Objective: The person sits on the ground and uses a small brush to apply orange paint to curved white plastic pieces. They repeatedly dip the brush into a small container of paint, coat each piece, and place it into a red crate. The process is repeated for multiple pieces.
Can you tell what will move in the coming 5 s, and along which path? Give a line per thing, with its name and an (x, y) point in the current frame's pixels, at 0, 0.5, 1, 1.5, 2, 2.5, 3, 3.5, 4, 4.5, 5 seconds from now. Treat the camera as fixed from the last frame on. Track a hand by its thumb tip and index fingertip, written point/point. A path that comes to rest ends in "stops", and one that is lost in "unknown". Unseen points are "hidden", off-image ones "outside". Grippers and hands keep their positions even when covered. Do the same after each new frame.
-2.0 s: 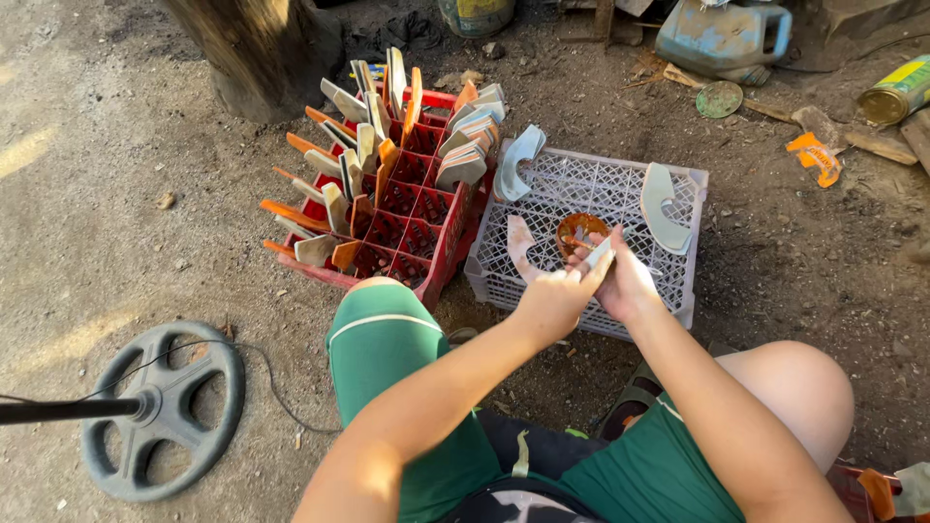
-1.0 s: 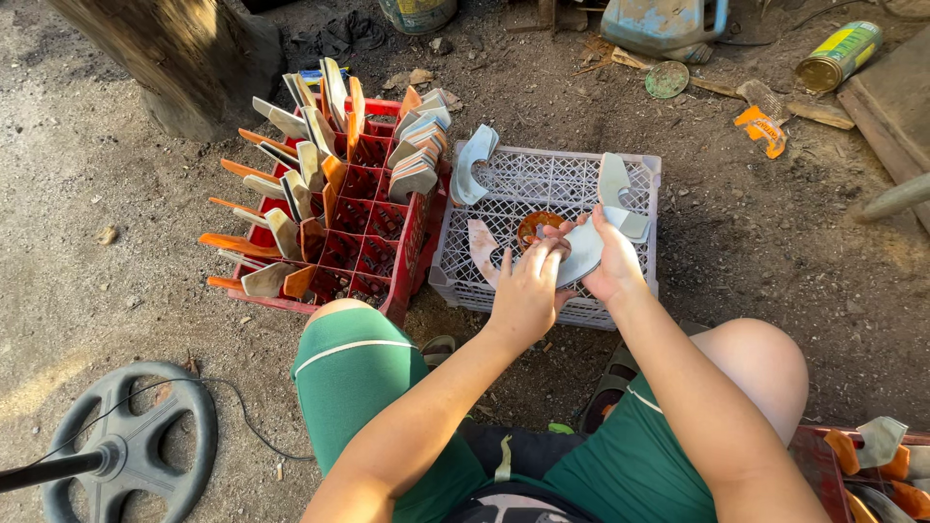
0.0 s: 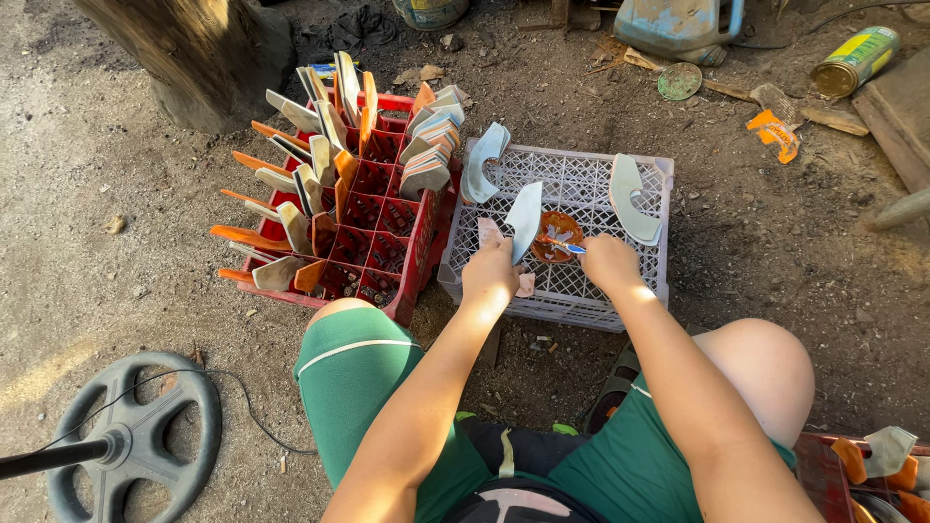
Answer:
curved pale grey-white plastic piece: (523, 221) (526, 222) (525, 221) (524, 207) (533, 208) (533, 213) (519, 212) (543, 220) (546, 213) (535, 205) (536, 202)
small blue-and-white handled brush: (568, 247) (582, 238) (595, 226) (600, 223) (561, 249) (602, 224) (611, 226) (565, 241) (604, 224) (594, 227) (596, 230)
left hand: (521, 269)/(509, 249) (519, 271)/(509, 245) (515, 268)/(508, 236) (505, 257)/(506, 222) (504, 249)/(510, 218) (507, 253)/(510, 221) (496, 244)/(499, 224) (520, 260)/(520, 224) (520, 270)/(521, 226) (509, 239)/(512, 212) (504, 244)/(511, 214)
right hand: (583, 255)/(584, 248) (596, 252)/(591, 243) (614, 239)/(614, 227) (617, 252)/(622, 243) (586, 256)/(578, 240) (607, 244)/(605, 228) (617, 245)/(618, 226) (585, 250)/(581, 233) (598, 246)/(595, 229) (601, 246)/(602, 223) (599, 249)/(600, 231)

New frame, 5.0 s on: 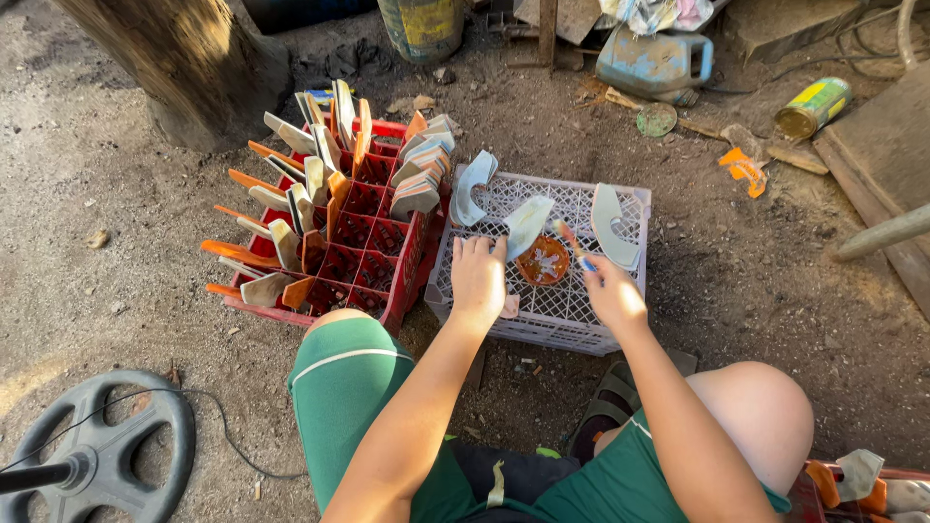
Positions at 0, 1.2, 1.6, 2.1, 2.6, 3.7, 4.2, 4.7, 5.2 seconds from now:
curved pale grey-white plastic piece: (525, 228) (526, 224) (530, 226) (524, 225) (529, 229) (530, 233) (509, 221) (483, 240) (501, 241)
small blue-and-white handled brush: (581, 256) (579, 236) (596, 226) (569, 262) (561, 262) (584, 246) (589, 258) (558, 270) (594, 228)
left hand: (494, 267)/(501, 239) (507, 264)/(506, 230) (509, 280)/(506, 233) (497, 261)/(504, 229) (498, 263)/(505, 240) (498, 273)/(509, 242) (500, 264)/(492, 236) (486, 257)/(493, 252) (489, 249)/(505, 242)
right hand: (585, 275)/(585, 257) (587, 259)/(585, 241) (594, 249)/(592, 228) (587, 273)/(580, 265) (573, 272)/(570, 258) (587, 264)/(587, 252) (598, 271)/(592, 262) (578, 280)/(575, 278) (601, 251)/(595, 241)

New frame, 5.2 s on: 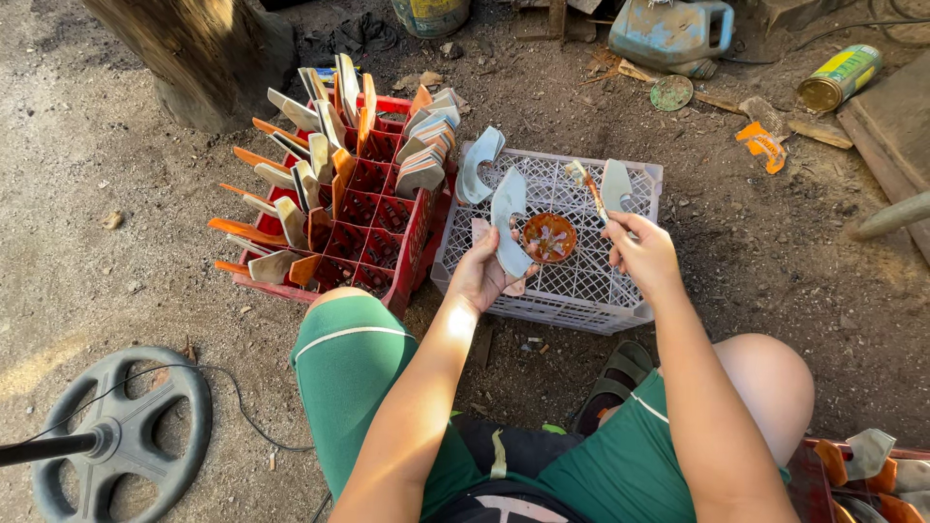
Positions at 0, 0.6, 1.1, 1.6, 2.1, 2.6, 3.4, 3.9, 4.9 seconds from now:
curved pale grey-white plastic piece: (504, 221) (515, 231) (505, 227) (502, 225) (503, 227) (531, 239) (530, 241) (512, 227) (527, 239)
small blue-and-white handled brush: (600, 206) (575, 216) (574, 224) (573, 244) (577, 241) (569, 242) (576, 243) (578, 241) (559, 239)
left hand: (491, 230)/(509, 222) (496, 235)/(520, 233) (488, 233)/(514, 226) (487, 234)/(506, 234) (495, 238)/(509, 232) (532, 250)/(537, 244) (529, 252)/(534, 246) (508, 243)/(519, 236) (511, 246)/(533, 246)
right hand: (608, 230)/(601, 221) (570, 237)/(570, 227) (582, 241)/(580, 233) (586, 251)/(589, 251) (594, 255)/(594, 248) (588, 258)/(590, 251) (600, 256)/(597, 253) (592, 250)/(593, 250) (579, 244)/(585, 239)

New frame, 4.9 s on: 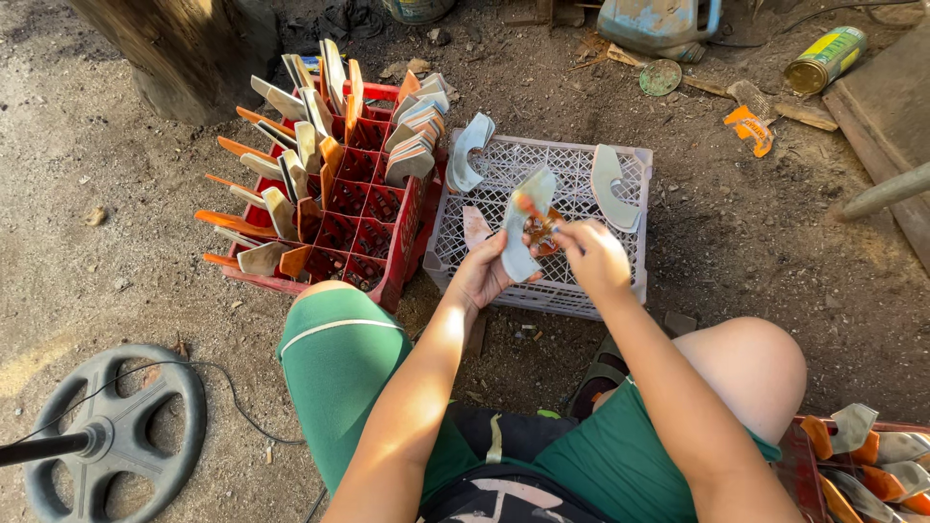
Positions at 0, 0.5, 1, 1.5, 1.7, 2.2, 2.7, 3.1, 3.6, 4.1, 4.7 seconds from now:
curved pale grey-white plastic piece: (517, 222) (509, 223) (507, 218) (508, 221) (504, 221) (502, 219) (502, 220) (502, 218) (473, 174) (502, 189) (508, 189)
small blue-and-white handled brush: (549, 222) (573, 206) (577, 208) (600, 196) (545, 230) (565, 216) (585, 197) (583, 204) (551, 227) (568, 210) (582, 196)
left hand: (501, 229)/(524, 230) (488, 234)/(511, 229) (482, 234)/(507, 230) (484, 234)/(512, 228) (480, 231)/(508, 234) (479, 230)/(505, 231) (477, 234)/(499, 230) (477, 231)/(501, 228) (461, 219)/(471, 197) (473, 236)/(479, 205) (502, 233)/(461, 183)
right hand: (570, 227)/(575, 221) (571, 224)/(577, 217) (589, 219)/(594, 211) (597, 210)/(600, 203) (571, 233)/(569, 220) (569, 228)/(571, 218) (586, 213)/(592, 205) (587, 214)/(592, 209) (570, 231)/(574, 243) (575, 224)/(580, 230) (590, 208)/(591, 221)

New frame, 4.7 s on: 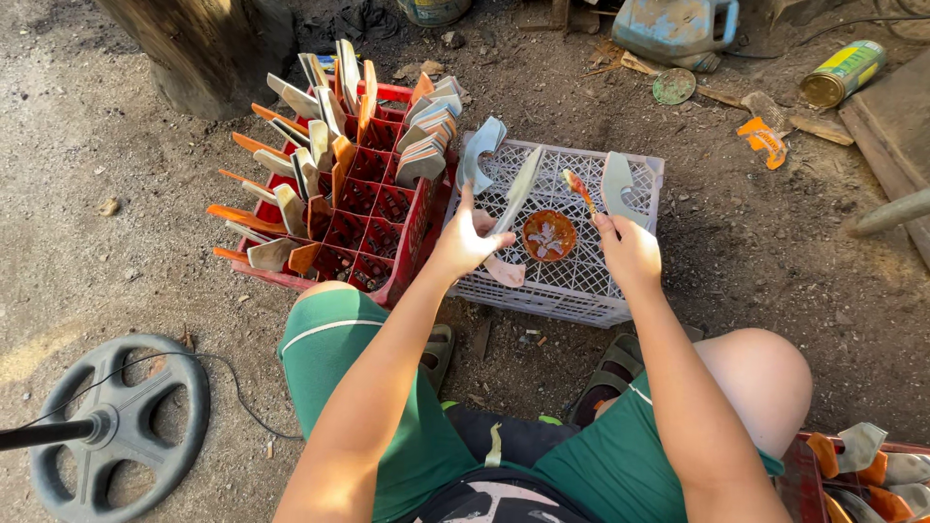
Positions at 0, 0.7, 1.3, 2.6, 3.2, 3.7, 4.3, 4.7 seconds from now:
curved pale grey-white plastic piece: (517, 196) (501, 215) (482, 197) (523, 240) (535, 271) (548, 277) (518, 229) (518, 216)
small blue-and-white handled brush: (590, 205) (557, 216) (567, 240) (575, 258) (573, 242) (578, 231) (566, 241) (586, 232)
left hand: (509, 239)/(470, 189) (484, 218)/(505, 221) (478, 211)/(493, 209) (531, 255)/(538, 250) (495, 272)/(524, 243) (506, 292)/(533, 263) (468, 250)/(475, 234) (482, 242)/(485, 229)
right hand: (598, 217)/(599, 230) (579, 222)/(577, 221) (584, 248)/(584, 246) (556, 261)/(557, 269) (560, 264)/(565, 267) (571, 251)/(575, 267) (576, 254)/(577, 249) (587, 246)/(591, 236)

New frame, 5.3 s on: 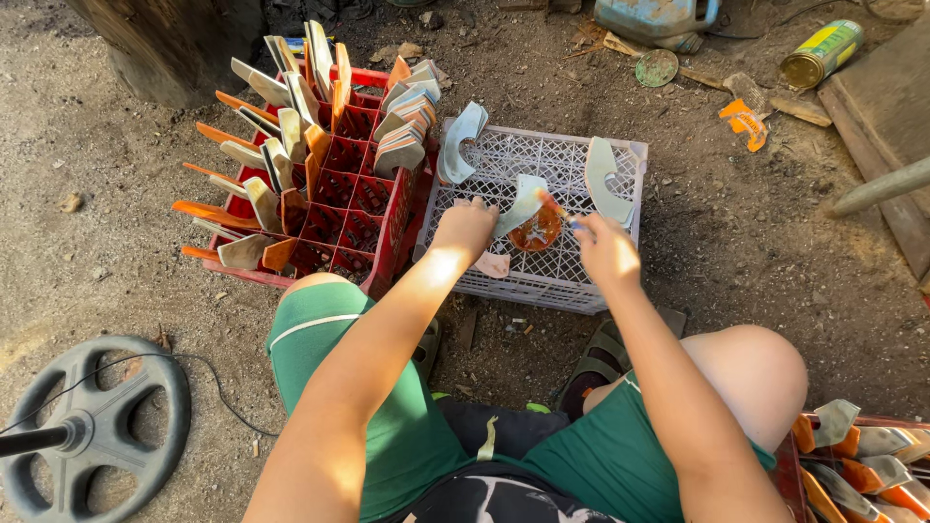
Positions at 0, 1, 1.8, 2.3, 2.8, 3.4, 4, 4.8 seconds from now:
curved pale grey-white plastic piece: (520, 208) (524, 209) (516, 219) (515, 230) (509, 220) (523, 226) (518, 224) (510, 210)
small blue-and-white handled brush: (570, 219) (549, 242) (594, 215) (566, 235) (544, 240) (576, 217) (587, 224) (589, 214)
left hand: (481, 233)/(485, 217) (480, 244)/(491, 214) (463, 245)/(482, 217) (465, 233)/(487, 215) (511, 250)/(499, 225) (508, 221)/(531, 229) (506, 219)/(527, 225) (499, 212)/(523, 214)
right hand: (566, 244)/(566, 237) (557, 250)/(559, 240) (589, 235)/(590, 225) (577, 242)/(577, 232) (562, 247)/(560, 244) (571, 235)/(573, 224) (592, 234)/(595, 226) (585, 231)/(587, 217)

